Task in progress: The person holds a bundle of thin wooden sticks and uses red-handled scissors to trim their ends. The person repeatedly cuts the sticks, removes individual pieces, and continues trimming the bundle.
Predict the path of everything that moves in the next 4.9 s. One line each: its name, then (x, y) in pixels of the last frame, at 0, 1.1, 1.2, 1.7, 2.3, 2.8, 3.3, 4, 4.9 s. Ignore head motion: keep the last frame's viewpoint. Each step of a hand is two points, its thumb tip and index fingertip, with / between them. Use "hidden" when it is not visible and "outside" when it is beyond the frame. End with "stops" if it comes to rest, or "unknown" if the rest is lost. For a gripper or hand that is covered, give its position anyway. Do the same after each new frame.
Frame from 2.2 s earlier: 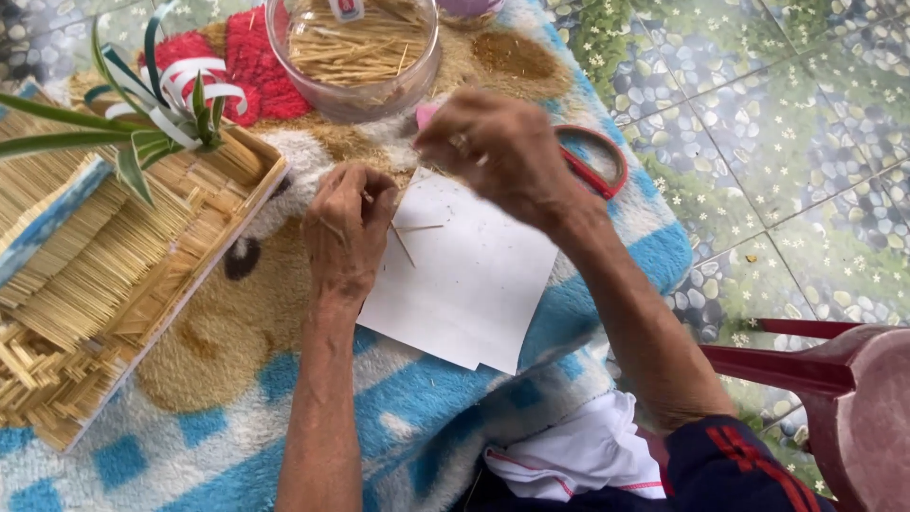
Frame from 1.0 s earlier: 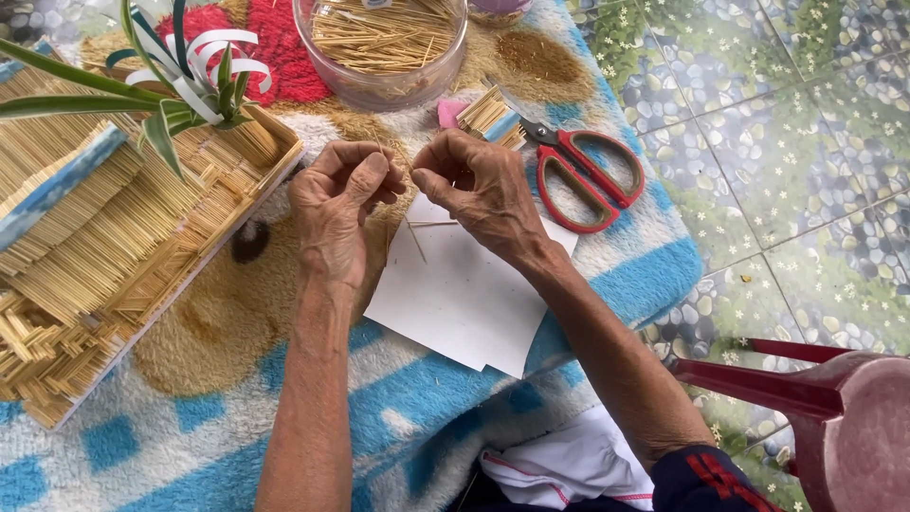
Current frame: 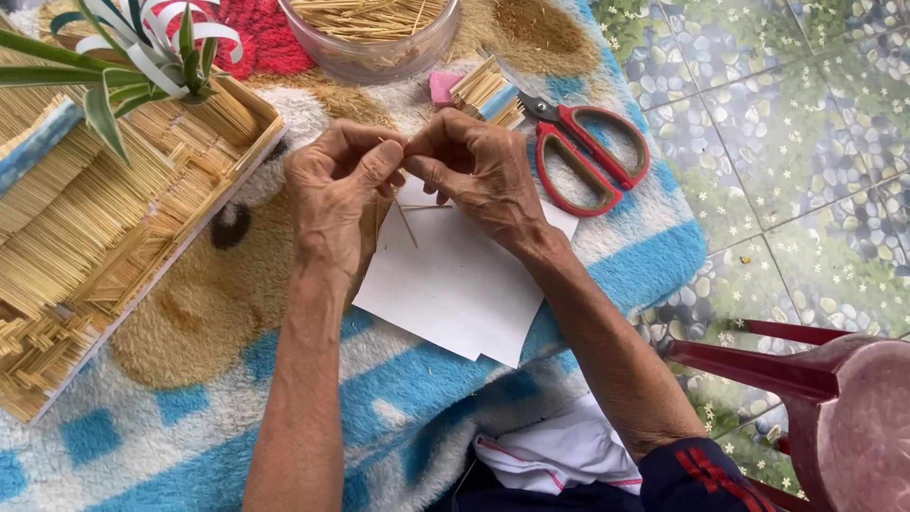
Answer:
small bundle of thin wooden sticks: (402, 151) (388, 148) (389, 146) (371, 164) (366, 152) (367, 154) (396, 147) (352, 164) (362, 133)
left hand: (401, 138)/(399, 138) (389, 137)/(385, 133) (387, 136)/(385, 135) (372, 128)/(372, 134) (358, 124)/(357, 133) (359, 126)/(357, 135) (399, 144)/(398, 149) (332, 123)/(331, 124) (362, 120)/(350, 123)
right hand: (401, 163)/(404, 157) (378, 124)/(383, 119) (377, 124)/(381, 115) (400, 154)/(404, 151) (391, 202)/(394, 191) (414, 206)/(406, 189) (392, 130)/(390, 118) (359, 187)/(362, 183) (374, 143)/(378, 133)

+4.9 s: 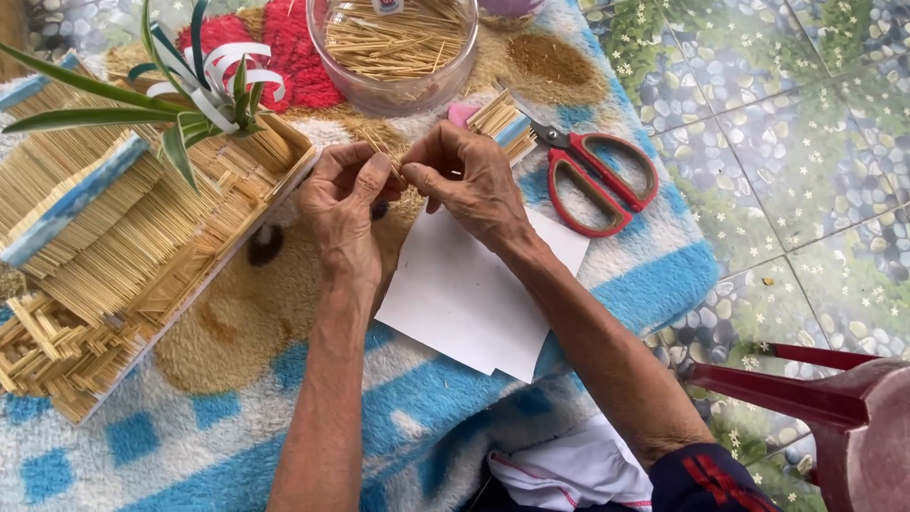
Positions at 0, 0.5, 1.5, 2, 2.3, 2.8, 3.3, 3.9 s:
red-handled scissors: (580, 161) (580, 161) (580, 161) (578, 164) (584, 156) (569, 216) (506, 232) (514, 239)
small bundle of thin wooden sticks: (388, 162) (388, 175) (402, 179) (402, 181) (397, 167) (388, 164) (399, 167) (447, 170)
left hand: (388, 150)/(377, 153) (385, 154)/(377, 158) (397, 156)/(390, 158) (403, 160)/(396, 160) (397, 158)/(392, 158) (384, 155)/(379, 150) (400, 161)/(395, 157) (447, 176)/(440, 169)
right hand: (398, 170)/(402, 161) (384, 183)/(393, 167) (422, 191)/(430, 126) (579, 186)/(593, 163) (585, 186)/(603, 162) (571, 244)/(580, 202) (479, 215)/(481, 192) (468, 162)/(473, 157)

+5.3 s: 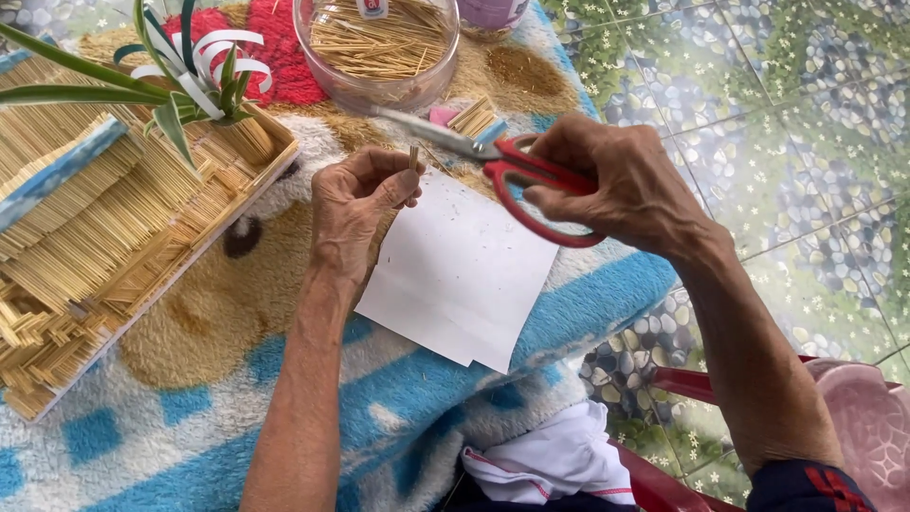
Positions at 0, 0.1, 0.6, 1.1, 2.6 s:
red-handled scissors: (512, 166) (514, 160) (508, 174) (515, 177) (426, 182)
small bundle of thin wooden sticks: (414, 161) (414, 162) (413, 164) (386, 152) hidden
left hand: (422, 172)/(418, 166) (423, 172)/(419, 166) (421, 174)/(415, 167) (396, 163)/(391, 153) (444, 192)/(440, 173)
right hand: (528, 198)/(528, 160) (529, 195)/(531, 149) (534, 202)/(533, 171) (534, 207)/(536, 186) (458, 183)/(449, 158)

